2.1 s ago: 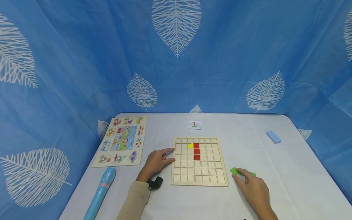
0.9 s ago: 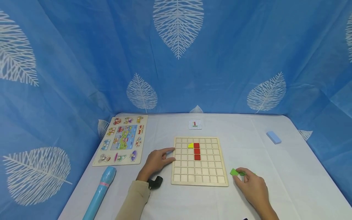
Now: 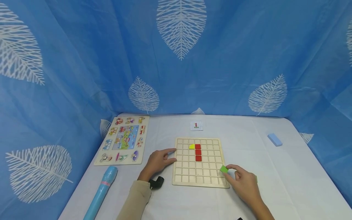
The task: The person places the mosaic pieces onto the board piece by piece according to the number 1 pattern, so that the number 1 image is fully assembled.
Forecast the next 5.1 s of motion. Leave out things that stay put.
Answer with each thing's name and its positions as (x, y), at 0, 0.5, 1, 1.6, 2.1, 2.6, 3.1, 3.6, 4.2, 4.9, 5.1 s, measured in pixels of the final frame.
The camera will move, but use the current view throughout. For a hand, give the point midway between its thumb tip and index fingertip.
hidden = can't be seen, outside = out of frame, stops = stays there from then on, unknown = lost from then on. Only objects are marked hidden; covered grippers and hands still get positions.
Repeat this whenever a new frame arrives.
green square mosaic tile: (224, 170) (213, 166) (205, 165) (196, 165) (193, 164) stops
right hand: (226, 172) (216, 169) (207, 167) (198, 166) (194, 166) (193, 166) (194, 166) (200, 163) (214, 167) (237, 169) (243, 172)

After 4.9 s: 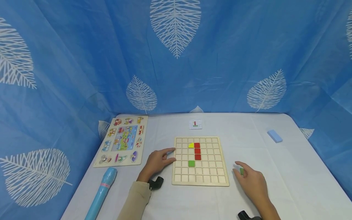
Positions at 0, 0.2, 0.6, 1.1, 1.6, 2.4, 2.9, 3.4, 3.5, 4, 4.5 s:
green square mosaic tile: (243, 171) (243, 171) (244, 172) (245, 173) (244, 173) (231, 172) (219, 167) (205, 166) (203, 166) (198, 164) (198, 163)
right hand: (236, 167) (243, 170) (245, 172) (244, 174) (244, 173) (229, 173) (217, 169) (204, 168) (202, 168) (197, 167) (197, 165)

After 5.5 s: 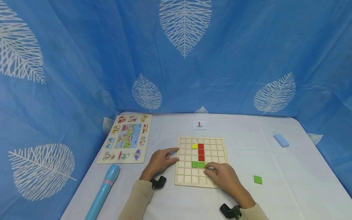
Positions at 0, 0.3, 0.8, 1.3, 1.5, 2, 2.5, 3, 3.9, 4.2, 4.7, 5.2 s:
green square mosaic tile: (258, 180) (258, 180) (258, 180) (258, 180) (258, 179) (258, 181) (254, 180) (250, 172) (233, 168) (226, 165) (215, 166) (209, 165)
right hand: (205, 171) (212, 174) (230, 175) (251, 179) (258, 181) (259, 183) (254, 182) (249, 175) (232, 169) (226, 166) (214, 167) (208, 167)

